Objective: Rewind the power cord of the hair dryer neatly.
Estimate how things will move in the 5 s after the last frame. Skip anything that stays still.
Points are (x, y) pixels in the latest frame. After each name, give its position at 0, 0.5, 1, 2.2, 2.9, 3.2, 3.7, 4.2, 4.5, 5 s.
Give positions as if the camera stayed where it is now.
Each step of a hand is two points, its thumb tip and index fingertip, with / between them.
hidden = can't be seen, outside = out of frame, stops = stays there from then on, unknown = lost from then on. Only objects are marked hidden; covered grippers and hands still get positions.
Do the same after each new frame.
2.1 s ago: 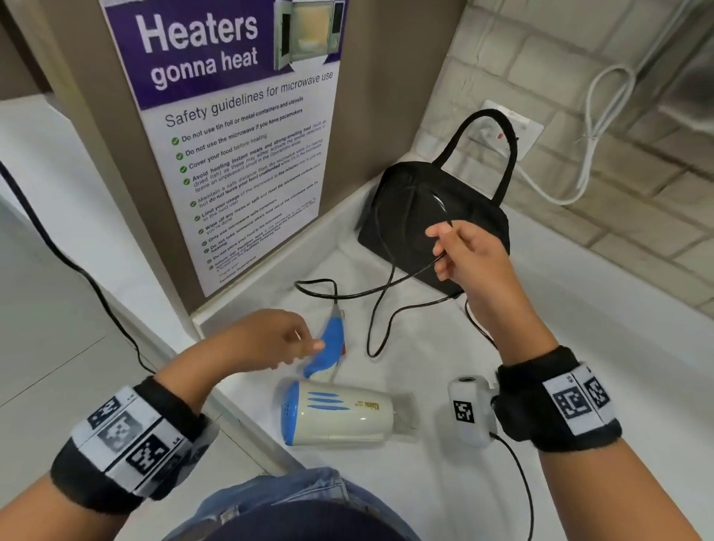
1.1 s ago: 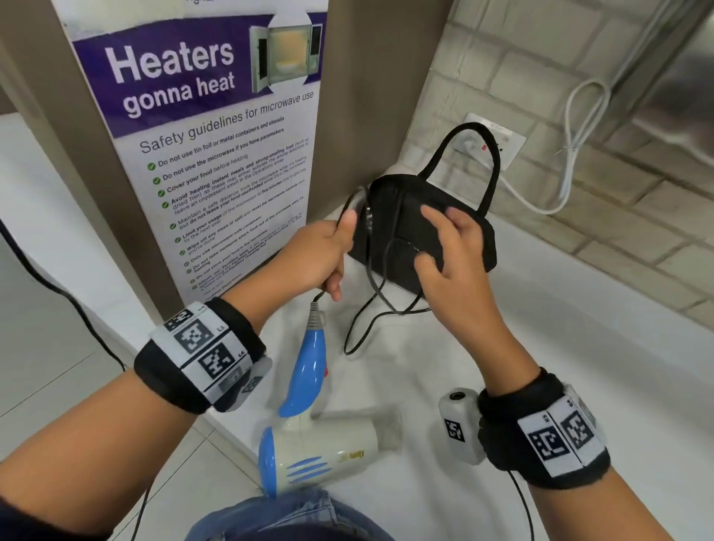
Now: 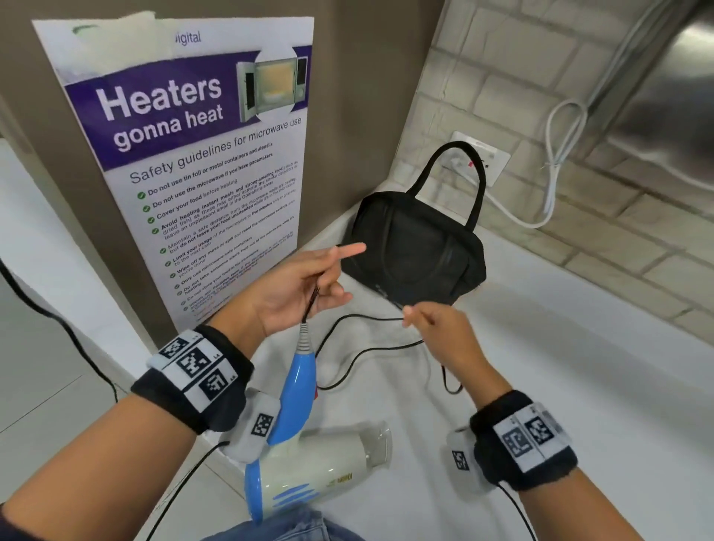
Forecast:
black power cord with plug: (368, 310) (351, 306) (357, 302) (361, 302) (343, 296) (344, 296) (362, 308) (354, 300) (359, 295) (355, 294)
left hand: (339, 253)/(362, 249) (339, 246)/(356, 239) (352, 238)/(380, 245) (379, 287)/(402, 271) (358, 269)/(376, 252) (360, 269)/(385, 264) (378, 284)/(415, 299) (372, 285)/(393, 280) (379, 297)/(398, 280) (367, 247)/(390, 270)
right hand: (407, 308)/(404, 327) (377, 347)/(360, 333) (389, 289)/(382, 287) (372, 325)/(364, 317) (363, 355)/(381, 360) (375, 304)/(375, 304) (370, 230)/(371, 244) (361, 279)/(353, 278) (384, 247)/(357, 250) (376, 253)/(352, 259)

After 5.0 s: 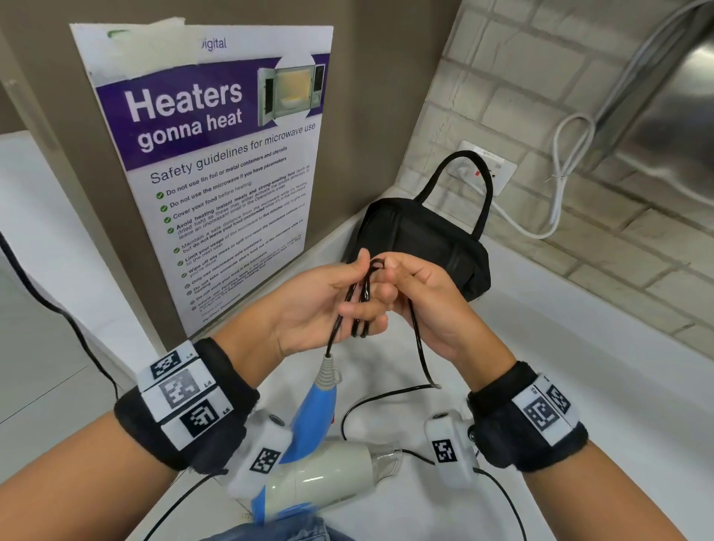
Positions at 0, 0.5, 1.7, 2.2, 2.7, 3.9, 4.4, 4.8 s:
white and blue hair dryer: (312, 464) (310, 463) (311, 461) (313, 456) (311, 457) (307, 449) (306, 446) (307, 453)
black power cord with plug: (364, 299) (355, 297) (362, 299) (346, 290) (349, 289) (332, 275) (323, 271) (348, 290)
left hand: (378, 253)/(401, 276) (368, 257)/(392, 262) (383, 282)/(411, 281) (360, 264)/(378, 252) (363, 276)/(384, 270) (338, 247)/(369, 245) (325, 238)/(347, 232) (359, 265)/(380, 265)
right hand: (385, 259)/(362, 264) (374, 315)/(379, 335) (352, 275)/(357, 273) (355, 332)/(341, 332) (382, 288)/(371, 294) (379, 353)/(368, 338) (408, 382)/(366, 372) (409, 316)/(374, 321)

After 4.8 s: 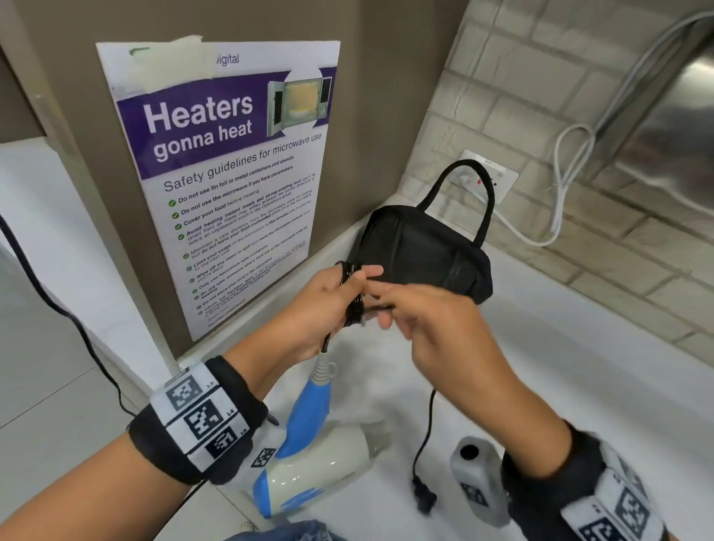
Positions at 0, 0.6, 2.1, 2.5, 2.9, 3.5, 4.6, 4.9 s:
white and blue hair dryer: (310, 457) (313, 465) (322, 467) (320, 459) (319, 457) (318, 454) stops
black power cord with plug: (353, 296) (367, 325) (374, 331) (377, 329) (367, 311) (359, 300) (374, 314) (373, 317)
left hand: (363, 271)/(384, 271) (385, 307)/(408, 319) (390, 298)/(399, 320) (381, 290)/(390, 313) (366, 282)/(392, 282) (368, 273)/(386, 269) (374, 278)/(382, 297) (374, 283)/(383, 301)
right hand: (413, 322)/(378, 326) (390, 286)/(375, 301) (381, 285)/(365, 312) (391, 284)/(377, 314) (385, 302)/(364, 308) (369, 343)/(366, 349) (384, 279)/(366, 298) (392, 280)/(370, 306)

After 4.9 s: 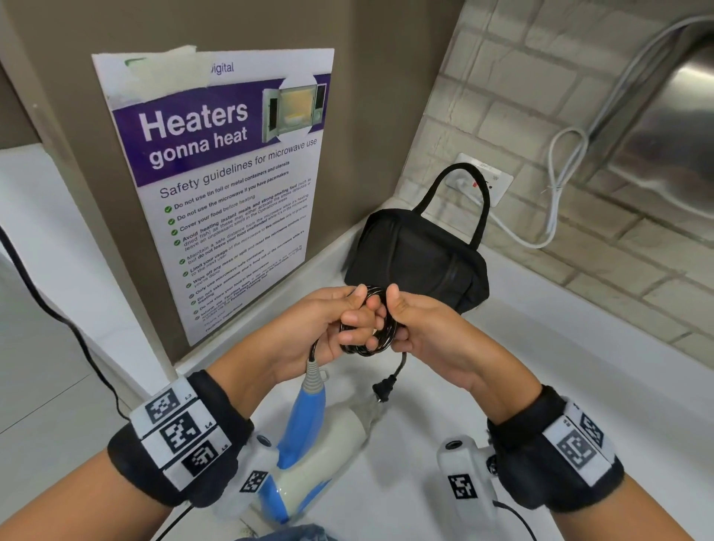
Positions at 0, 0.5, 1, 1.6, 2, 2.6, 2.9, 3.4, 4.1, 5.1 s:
white and blue hair dryer: (314, 455) (314, 458) (312, 454) (310, 452) (310, 453) (310, 454) (309, 451) stops
black power cord with plug: (369, 320) (382, 321) (383, 314) (379, 311) (373, 309) (376, 306) (373, 302) (376, 302) (368, 290) (366, 297)
left hand: (370, 287)/(378, 305) (380, 293)/(393, 319) (377, 286)/(375, 310) (371, 301)/(363, 318) (367, 294)/(361, 315) (373, 293)/(367, 317) (369, 289)/(365, 310) (370, 290)/(369, 311) (362, 277)/(363, 296) (359, 279)/(363, 300)
right hand: (388, 283)/(366, 309) (392, 285)/(372, 324) (389, 272)/(395, 308) (392, 269)/(387, 302) (394, 294)/(376, 313) (405, 288)/(389, 285) (402, 283)/(384, 286) (384, 303)/(368, 290) (388, 318)/(382, 279) (429, 313)/(423, 338)

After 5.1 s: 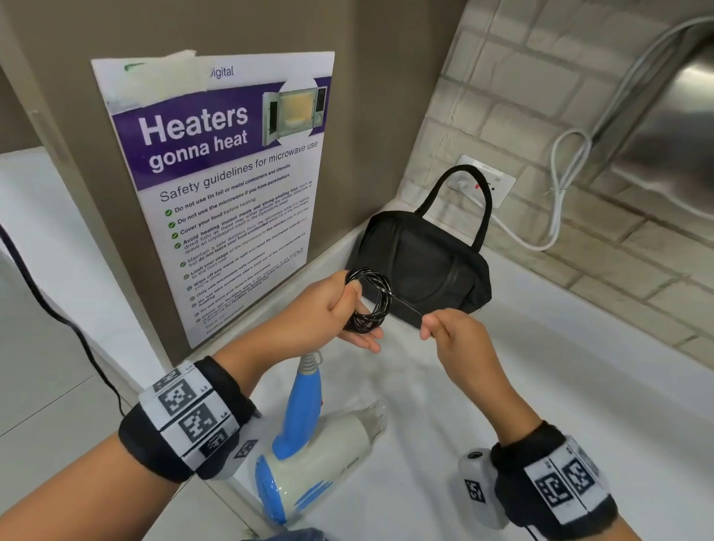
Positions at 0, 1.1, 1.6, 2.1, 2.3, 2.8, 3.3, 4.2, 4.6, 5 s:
black power cord with plug: (367, 300) (378, 301) (379, 303) (372, 296) (351, 287) (370, 291) (377, 298) (361, 282) stops
left hand: (360, 281)/(364, 303) (372, 282)/(376, 305) (372, 288)/(370, 301) (361, 278)/(363, 292) (337, 268)/(352, 279) (361, 271)/(372, 278) (376, 275)/(385, 289) (353, 252)/(367, 270) (353, 259)/(370, 270) (347, 261)/(362, 254)
right hand: (430, 316)/(424, 341) (403, 300)/(393, 287) (384, 294)/(366, 298) (385, 314)/(377, 274) (395, 339)/(374, 307) (376, 363)/(375, 344) (370, 301)/(360, 311) (386, 330)/(378, 335) (394, 310)/(377, 296) (382, 305)/(371, 286)

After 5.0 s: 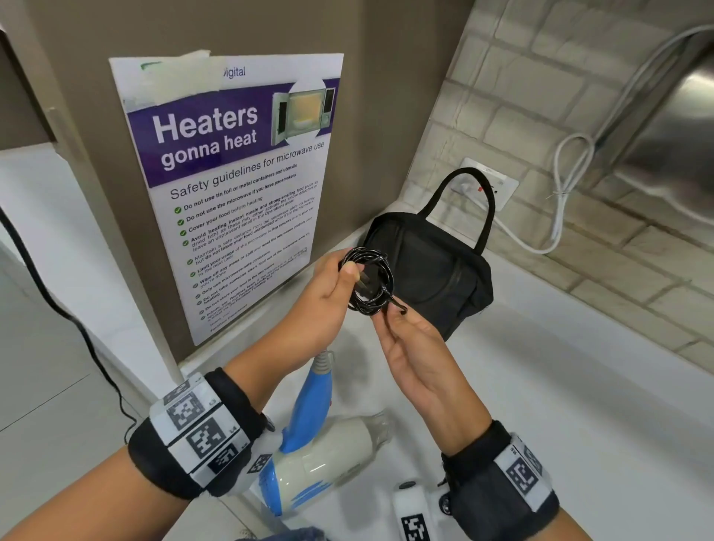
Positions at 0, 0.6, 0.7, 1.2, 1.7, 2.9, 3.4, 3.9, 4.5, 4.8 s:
black power cord with plug: (367, 281) (374, 287) (374, 288) (377, 292) (370, 287) (367, 280) (361, 274) (368, 278) (383, 295) (370, 280)
left hand: (352, 261)/(366, 254) (358, 264)/(377, 274) (357, 264)/(376, 271) (368, 272)/(376, 277) (364, 267)/(366, 275) (376, 272)/(395, 280) (393, 282)/(373, 272) (376, 252)/(378, 258) (382, 280)/(394, 283) (380, 277)/(389, 271)
right hand: (385, 306)/(374, 286) (369, 311)/(366, 290) (372, 311)/(365, 290) (356, 320)/(359, 301) (380, 299)/(381, 299) (381, 339)/(394, 341) (356, 348)/(349, 324) (367, 322)/(372, 284) (384, 275)/(396, 269) (372, 310)/(379, 306)

